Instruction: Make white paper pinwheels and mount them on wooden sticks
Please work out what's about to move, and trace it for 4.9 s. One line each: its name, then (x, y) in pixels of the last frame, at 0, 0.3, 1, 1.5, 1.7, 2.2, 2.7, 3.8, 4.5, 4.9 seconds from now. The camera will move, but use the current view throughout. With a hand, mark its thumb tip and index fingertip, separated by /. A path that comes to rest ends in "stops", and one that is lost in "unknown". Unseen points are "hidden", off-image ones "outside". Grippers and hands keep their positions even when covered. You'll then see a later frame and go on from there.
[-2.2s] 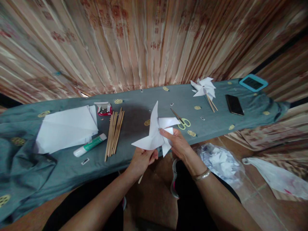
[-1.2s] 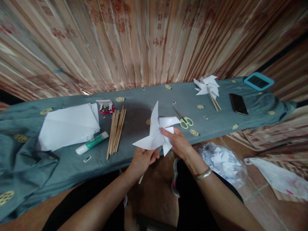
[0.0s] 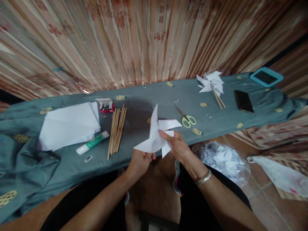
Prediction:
white paper pinwheel on a wooden stick: (157, 133) (157, 133) (151, 137) (147, 140) (149, 141) (151, 144) (149, 145) (149, 142) (148, 145) (148, 145)
left hand: (155, 150)/(153, 159) (156, 148)/(153, 160) (158, 151)/(159, 158) (153, 152)/(155, 152) (154, 155)/(156, 154) (156, 157)/(158, 156) (156, 156)/(157, 158) (154, 155)/(157, 158) (156, 153)/(157, 157) (155, 152)/(157, 157)
right hand: (159, 132)/(157, 133) (158, 132)/(157, 135) (151, 136)/(155, 138) unknown

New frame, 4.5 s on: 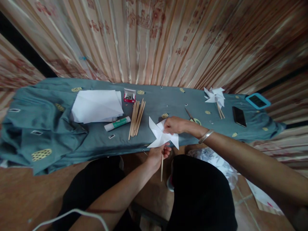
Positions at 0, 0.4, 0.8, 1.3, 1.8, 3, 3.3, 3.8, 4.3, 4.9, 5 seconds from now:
right hand: (166, 132)/(170, 136) (165, 132)/(166, 133) (165, 132)/(165, 133) (166, 132)/(165, 134) (165, 132)/(165, 133) (165, 132)/(173, 128) stops

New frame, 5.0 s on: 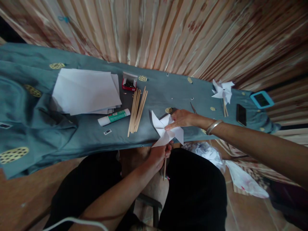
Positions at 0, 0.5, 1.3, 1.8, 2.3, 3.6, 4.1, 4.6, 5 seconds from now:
white paper pinwheel on a wooden stick: (165, 130) (164, 130) (165, 130) (171, 128) (177, 99) (183, 87) (188, 95) stops
left hand: (171, 139)/(172, 142) (170, 140)/(173, 143) (172, 139)/(173, 143) (179, 138)/(176, 141) (185, 114)/(179, 113) (182, 113)/(177, 111) (179, 119)/(177, 116) stops
right hand: (164, 130)/(175, 126) (164, 130)/(176, 127) (164, 130)/(175, 126) (171, 120)/(177, 121) (197, 112)/(189, 118) (174, 121)/(171, 124) (208, 107)/(201, 105) (193, 116)/(187, 111) (197, 111)/(189, 115)

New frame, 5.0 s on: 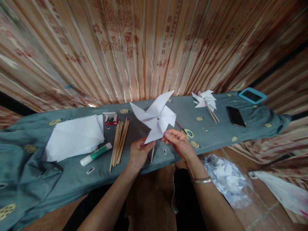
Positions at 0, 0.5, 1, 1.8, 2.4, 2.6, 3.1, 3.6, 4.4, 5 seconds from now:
right hand: (164, 134)/(163, 137) (173, 129)/(173, 125) (170, 130)/(170, 129) (183, 125)/(183, 122) (163, 139)/(162, 139) (163, 147)/(160, 150) (173, 130)/(176, 125) (166, 138)/(165, 135) (189, 125)/(188, 125) (174, 132)/(175, 129)

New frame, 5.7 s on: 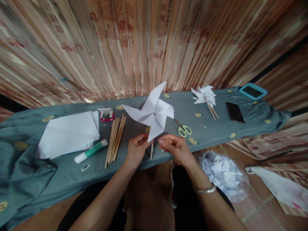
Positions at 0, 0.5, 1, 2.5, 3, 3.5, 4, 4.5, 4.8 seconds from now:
white paper pinwheel on a wooden stick: (155, 115) (157, 109) (161, 114) (160, 112) (160, 112) (163, 114) (160, 112) stops
left hand: (157, 140)/(153, 136) (157, 139)/(154, 137) (157, 146)/(154, 144) (155, 144)/(153, 142) (155, 144)/(153, 142) (156, 145)/(154, 143) (155, 143)/(153, 141) stops
right hand: (157, 142)/(157, 145) (148, 152)/(152, 159) (190, 117)/(189, 116) (165, 130)/(165, 125) (179, 125)/(177, 128) (181, 123)/(183, 119) (174, 127)/(175, 123) (166, 130)/(167, 126) (162, 132)/(162, 128)

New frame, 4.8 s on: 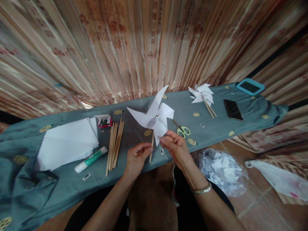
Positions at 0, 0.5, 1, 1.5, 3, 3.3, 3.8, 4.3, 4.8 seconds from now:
white paper pinwheel on a wooden stick: (157, 116) (159, 117) (159, 118) (157, 117) (161, 111) (181, 90) (193, 91) (195, 94) (192, 94)
left hand: (154, 148)/(152, 146) (155, 149)/(153, 147) (155, 150)/(153, 147) (153, 149)/(151, 147) (162, 144)/(160, 141) (163, 144)/(161, 140) (164, 149)/(163, 146) (161, 151)/(163, 149) (161, 150)/(162, 145)
right hand: (160, 139)/(160, 133) (176, 129)/(178, 124) (176, 127)/(179, 120) (169, 136)/(171, 128) (159, 139)/(158, 141) (174, 119)/(172, 121) (195, 107)/(195, 109) (198, 105)/(200, 106) (186, 110)/(185, 107)

